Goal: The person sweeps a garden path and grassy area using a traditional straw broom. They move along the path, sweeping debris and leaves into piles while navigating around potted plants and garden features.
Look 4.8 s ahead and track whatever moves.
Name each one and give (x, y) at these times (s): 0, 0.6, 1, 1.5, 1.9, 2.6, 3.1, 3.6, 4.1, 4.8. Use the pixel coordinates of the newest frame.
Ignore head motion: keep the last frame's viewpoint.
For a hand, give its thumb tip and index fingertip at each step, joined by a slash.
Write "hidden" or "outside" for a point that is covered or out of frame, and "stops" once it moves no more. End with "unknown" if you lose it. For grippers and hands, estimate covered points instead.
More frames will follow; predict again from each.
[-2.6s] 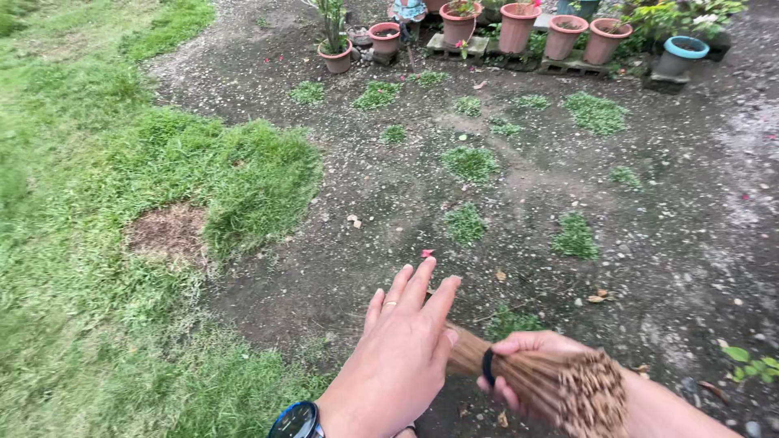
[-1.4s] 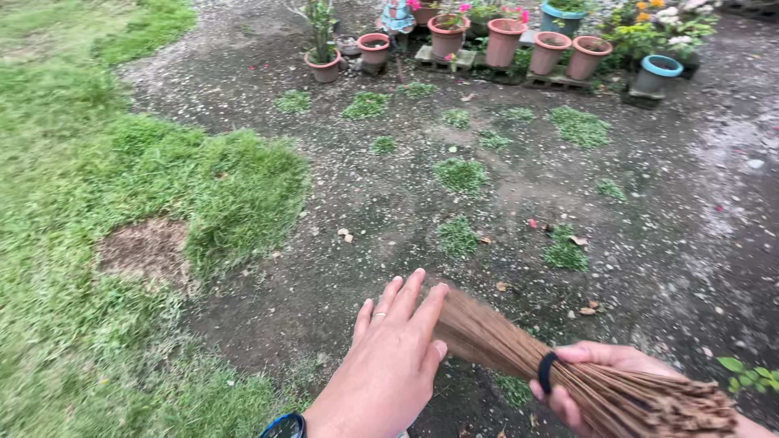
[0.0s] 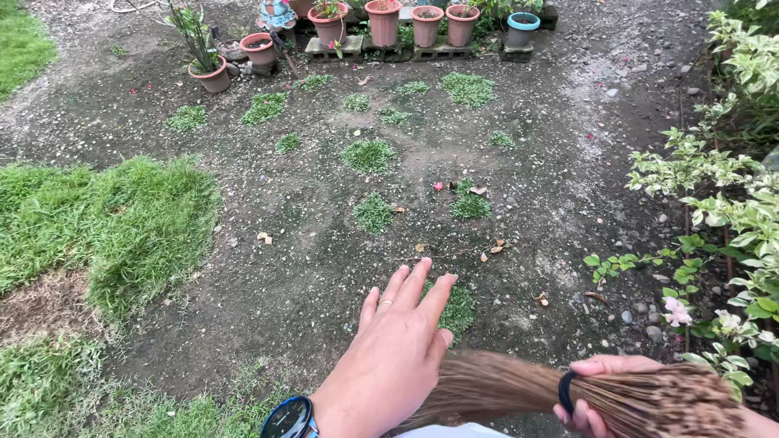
straw broom with black band: (572, 392) (601, 349) (623, 333) (636, 316) (615, 381) (542, 316) (479, 246) (338, 213) (294, 188) (247, 178)
left hand: (441, 337)/(446, 277) (479, 343)/(482, 283) (480, 339)/(485, 279) (482, 345)/(483, 286) (495, 336)/(493, 279) (471, 321)/(465, 264) (389, 259)/(386, 215) (269, 188)/(265, 154) (184, 194)/(176, 163) (147, 174)/(130, 153)
right hand: (583, 373)/(565, 408) (599, 316)/(585, 327) (614, 318)/(604, 331) (648, 317)/(630, 332) (628, 367)/(613, 405) (542, 313)/(535, 331) (481, 243)/(473, 249) (337, 199)/(330, 219) (283, 181)/(282, 194) (228, 174)/(232, 180)

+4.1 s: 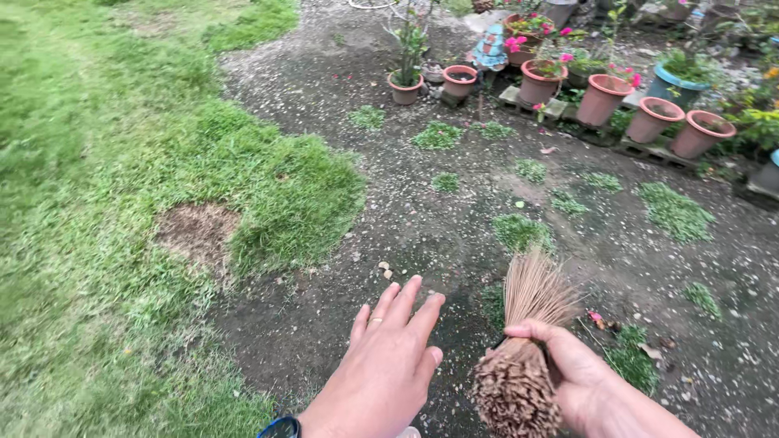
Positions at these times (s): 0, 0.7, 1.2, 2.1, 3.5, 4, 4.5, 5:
straw broom with black band: (523, 347) (460, 284) (461, 229) (500, 195) (444, 105) (459, 93) (509, 68) (523, 66)
left hand: (437, 351)/(437, 292) (397, 285)/(385, 241) (429, 221)/(415, 186) (461, 189)/(446, 158) (396, 65)/(396, 50) (414, 43)/(418, 29) (463, 20)/(466, 9) (483, 25)/(485, 14)
right hand: (514, 329)/(503, 343) (441, 269)/(442, 278) (452, 219)/(450, 229) (488, 182)/(485, 194) (441, 94)/(436, 101) (459, 81)/(452, 93) (516, 60)/(503, 71) (526, 58)/(515, 69)

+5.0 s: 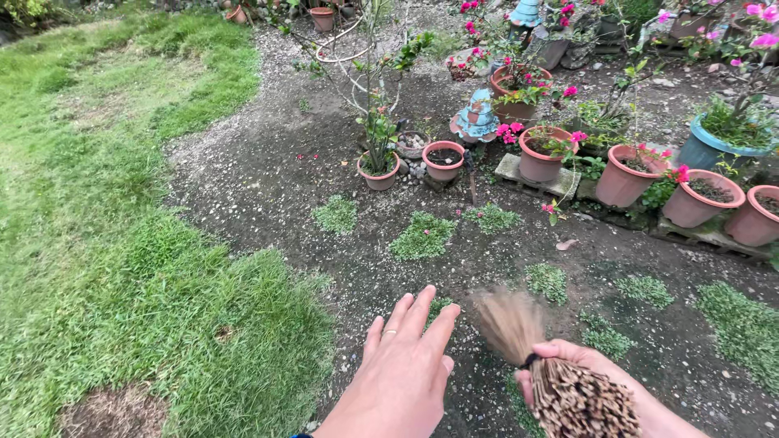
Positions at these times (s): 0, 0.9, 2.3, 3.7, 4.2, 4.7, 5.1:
straw broom with black band: (538, 363) (579, 337) (481, 217) (574, 166) (602, 133) (582, 126) (595, 148)
left hand: (445, 363)/(449, 309) (478, 275)/(495, 233) (416, 170)/(433, 149) (543, 106)/(545, 90) (560, 102)/(565, 84) (563, 76)/(571, 60) (555, 76)/(567, 62)
right hand: (543, 346)/(524, 365) (580, 321)/(568, 329) (488, 204)/(476, 215) (578, 154)/(568, 162) (605, 118)/(596, 121) (586, 119)/(577, 126) (595, 141)/(590, 146)

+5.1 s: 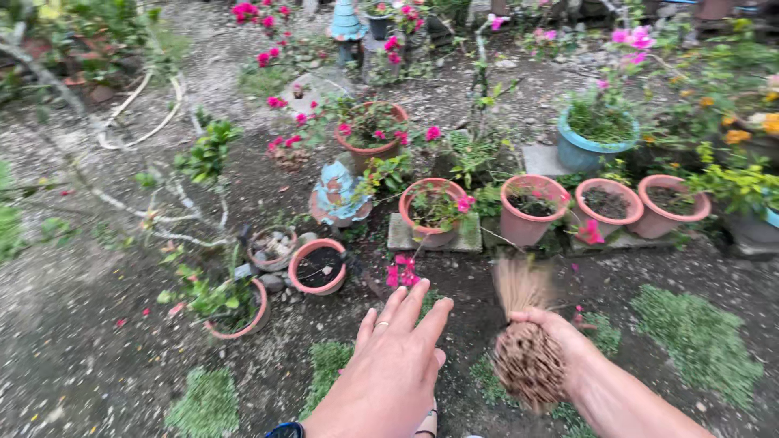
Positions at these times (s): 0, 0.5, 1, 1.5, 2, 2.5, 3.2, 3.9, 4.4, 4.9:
straw broom with black band: (526, 335) (597, 376) outside outside outside outside outside outside outside hidden
left hand: (436, 359)/(444, 298) (481, 332)/(507, 284) (549, 375)/(585, 325) outside outside outside outside outside outside unknown
right hand: (520, 318)/(516, 331) (609, 368)/(588, 376) outside outside outside outside outside outside outside unknown

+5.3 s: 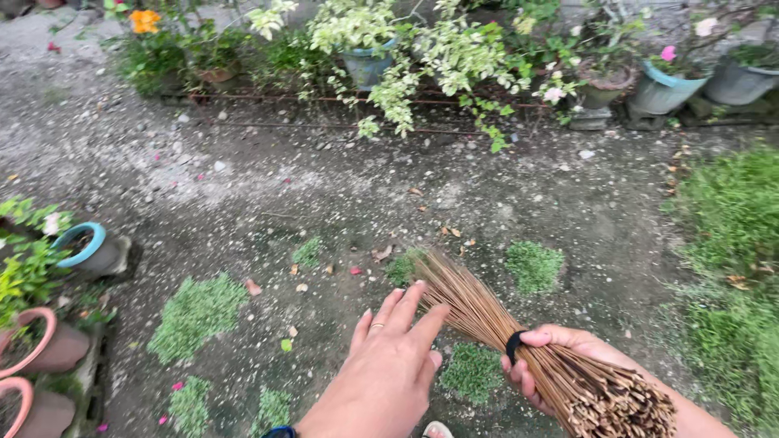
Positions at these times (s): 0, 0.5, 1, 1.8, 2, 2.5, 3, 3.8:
straw broom with black band: (517, 346) (564, 326) (539, 231) (493, 165) (467, 154) (488, 139) (515, 103) (517, 87)
left hand: (438, 355)/(443, 301) (469, 287)/(478, 247) (456, 186)/(464, 161) (422, 124)/(430, 105) (415, 117)/(421, 101) (434, 87)/(430, 73) (474, 55)/(462, 45) (489, 45)/(477, 34)
right hand: (529, 336)/(507, 354) (573, 333)/(562, 308) (545, 219)/(530, 237) (493, 156)/(494, 166) (466, 150)/(465, 154) (483, 128)/(482, 137) (508, 94)/(507, 104) (507, 78)/(503, 92)

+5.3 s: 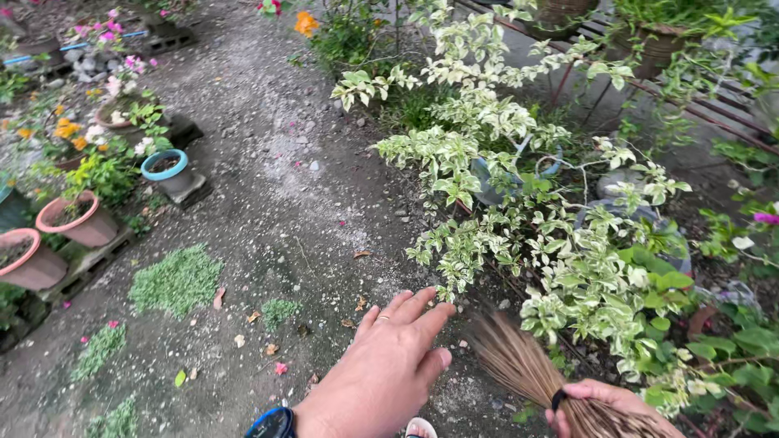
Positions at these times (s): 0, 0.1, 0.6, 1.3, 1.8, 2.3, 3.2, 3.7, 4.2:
straw broom with black band: (560, 397) (558, 386) (494, 332) (412, 354) (368, 419) (368, 423) (189, 359) (144, 353) (101, 364)
left hand: (440, 360)/(447, 306) (435, 353)/(438, 305) (399, 361)/(385, 312) outside/(255, 389) outside outside outside outside outside
right hand: (571, 384)/(556, 393) (570, 392)/(556, 356) (489, 318)/(480, 334) (417, 335)/(416, 365) (377, 407)/(379, 404) (363, 405)/(376, 433) (166, 365)/(181, 399) (107, 359)/(128, 389) (73, 362)/(99, 380)

